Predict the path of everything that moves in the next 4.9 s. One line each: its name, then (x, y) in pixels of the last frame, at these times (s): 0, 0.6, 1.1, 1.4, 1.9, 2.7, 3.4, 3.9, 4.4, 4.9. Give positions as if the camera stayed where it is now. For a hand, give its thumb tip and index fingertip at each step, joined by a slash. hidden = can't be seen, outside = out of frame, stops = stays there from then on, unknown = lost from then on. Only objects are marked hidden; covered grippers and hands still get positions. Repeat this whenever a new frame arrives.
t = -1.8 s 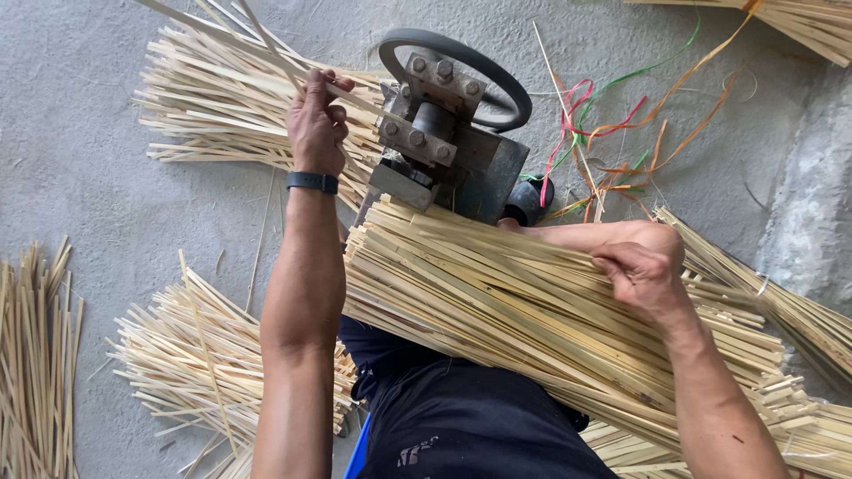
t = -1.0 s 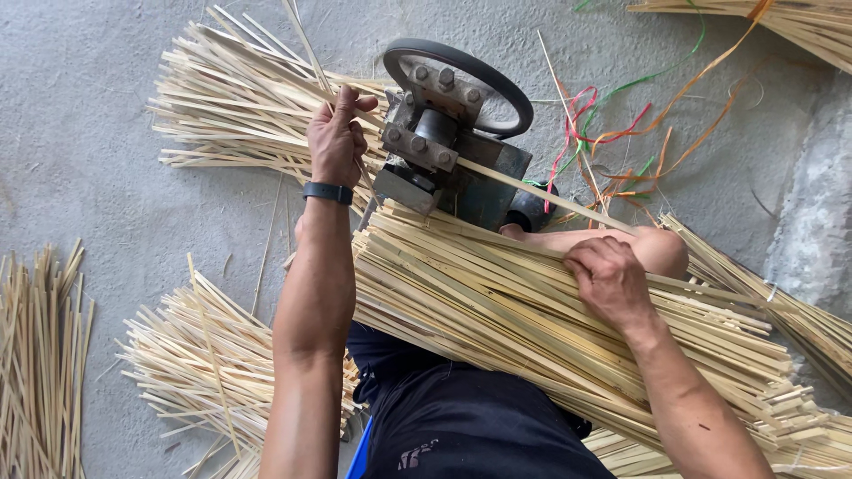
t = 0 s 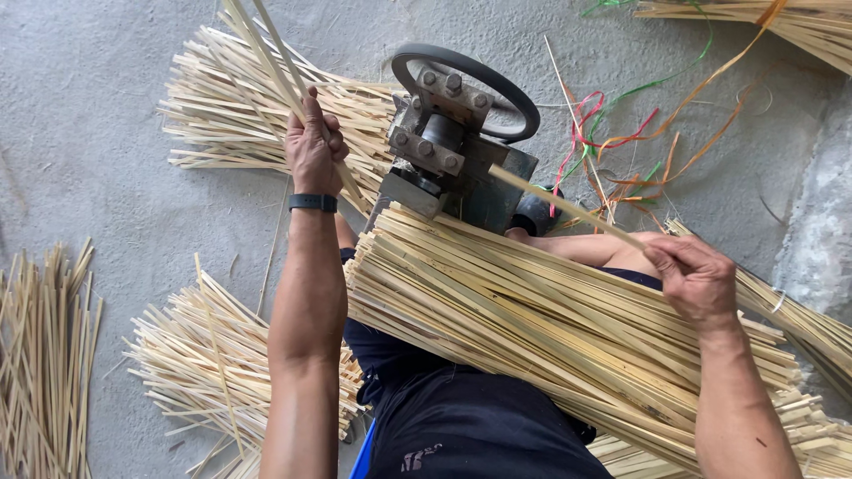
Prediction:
bunch of split bamboo strips: (296, 104) (300, 100) (295, 85) (268, 95) (329, 95) (276, 97) (318, 94) (276, 101) (325, 101) (266, 91)
thin bamboo strip: (646, 247) (529, 189) (233, 48) hidden hidden hidden hidden hidden hidden hidden
thin bamboo strip: hidden hidden (608, 268) (651, 240) (485, 167) hidden hidden hidden hidden hidden
thin bamboo strip: hidden hidden hidden hidden hidden (602, 226) (250, 55) hidden hidden hidden
thin bamboo strip: hidden hidden hidden hidden hidden hidden (592, 285) (642, 231) (379, 122) hidden
left hand: (306, 100)/(315, 90) (323, 78)/(326, 77) (300, 70)/(319, 75) (266, 85)/(288, 93) (345, 91)/(356, 105) (292, 83)/(306, 91) (335, 83)/(353, 96) (291, 88)/(306, 99) (350, 92)/(359, 99) (278, 80)/(298, 88)
right hand: (641, 251)/(642, 243) (567, 252)/(572, 234) (582, 259)/(584, 256) (646, 246)/(645, 233) (559, 259)/(561, 250) (581, 232)/(585, 218) (551, 283)/(556, 270) (623, 233)/(627, 223) (562, 247)/(565, 239) (612, 233)/(618, 219)

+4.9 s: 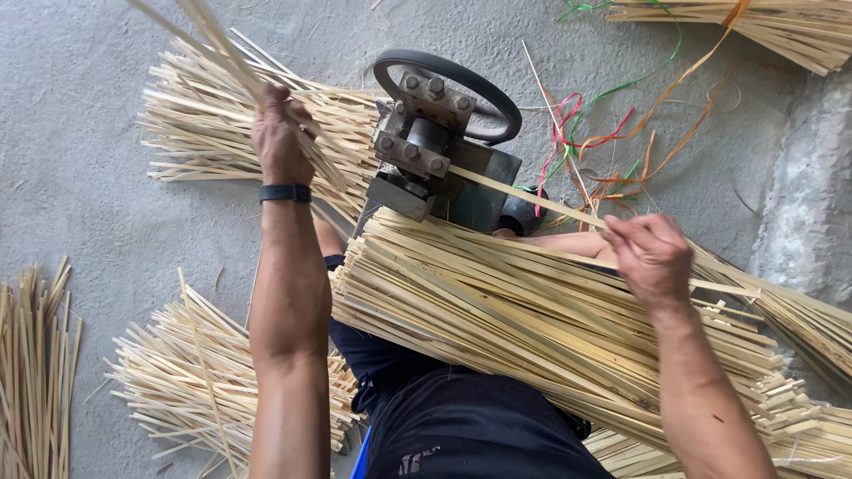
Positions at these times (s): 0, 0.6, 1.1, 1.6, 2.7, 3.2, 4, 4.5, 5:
bunch of split bamboo strips: (261, 96) (322, 100) (264, 102) (314, 95) (268, 86) (296, 97) (257, 95) (312, 98) (249, 93)
thin bamboo strip: (619, 232) (314, 93) hidden hidden hidden hidden hidden hidden hidden
thin bamboo strip: hidden hidden (568, 213) (298, 76) hidden hidden hidden hidden hidden
thin bamboo strip: hidden hidden hidden (656, 262) (209, 57) hidden hidden hidden hidden
thin bamboo strip: hidden hidden hidden hidden (654, 247) (460, 158) hidden hidden hidden
thin bamboo strip: hidden hidden hidden hidden hidden hidden (532, 204) (226, 56) hidden
left hand: (273, 85)/(292, 93) (336, 90)/(345, 99) (275, 89)/(290, 92) (324, 86)/(337, 96) (282, 76)/(292, 84) (323, 97)/(323, 102) (272, 84)/(286, 92) (323, 86)/(332, 96) (254, 83)/(272, 82)
right hand: (602, 232)/(607, 218) (570, 274)/(571, 254) (539, 238)/(542, 221) (615, 250)/(620, 244) (625, 232)/(623, 231) (531, 254)/(536, 247) (533, 245)/(537, 232) (559, 268)/(563, 263) (564, 278)/(570, 270)

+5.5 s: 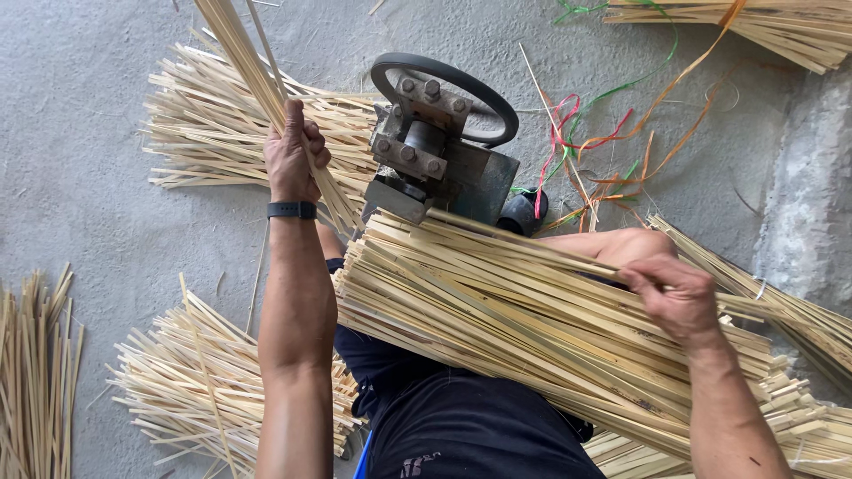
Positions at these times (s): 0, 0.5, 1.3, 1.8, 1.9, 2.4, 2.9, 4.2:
bunch of split bamboo strips: (277, 106) (309, 107) (242, 101) (303, 104) (285, 105) (287, 105) (287, 102) (262, 96)
thin bamboo strip: (626, 273) (566, 216) hidden hidden hidden hidden hidden hidden
thin bamboo strip: hidden hidden (578, 223) (256, 87) (173, 62) hidden hidden hidden
thin bamboo strip: hidden hidden hidden (626, 267) (653, 251) (510, 197) (216, 68) hidden
thin bamboo strip: hidden hidden hidden hidden hidden hidden (647, 289) (196, 53)
left hand: (290, 103)/(302, 113) (338, 103)/(338, 103) (251, 89)/(266, 99) (323, 99)/(327, 105) (300, 93)/(308, 103) (311, 103)/(313, 106) (302, 94)/(308, 101) (280, 92)/(284, 98)
right hand: (623, 271)/(624, 266) (548, 252)/(550, 236) (559, 249)/(561, 231) (602, 261)/(603, 254) (624, 249)/(627, 239) (539, 259)/(541, 247) (582, 270)/(581, 266) (621, 268)/(619, 258)

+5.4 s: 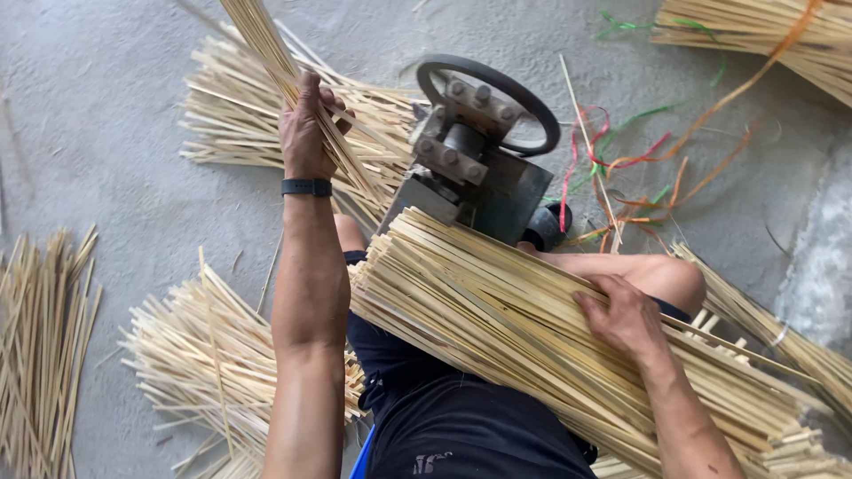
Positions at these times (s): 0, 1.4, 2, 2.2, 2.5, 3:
bunch of split bamboo strips: (296, 93) (357, 100) (290, 90) (306, 94) (348, 99) (321, 85)
thin bamboo strip: hidden (643, 314) (658, 272) (648, 269) (552, 220) (273, 52)
thin bamboo strip: hidden hidden (611, 286) (611, 286) (605, 287) (669, 279)
left hand: (306, 76)/(316, 85) (382, 93)/(380, 86) (309, 80)/(315, 85) (338, 95)/(335, 92) (379, 101)/(375, 99) (345, 82)/(346, 87)
right hand: (579, 294)/(588, 277) (581, 292)/(585, 281) (655, 281)/(664, 268) (636, 272)/(645, 259) (581, 283)/(592, 264) (643, 266)/(645, 260)

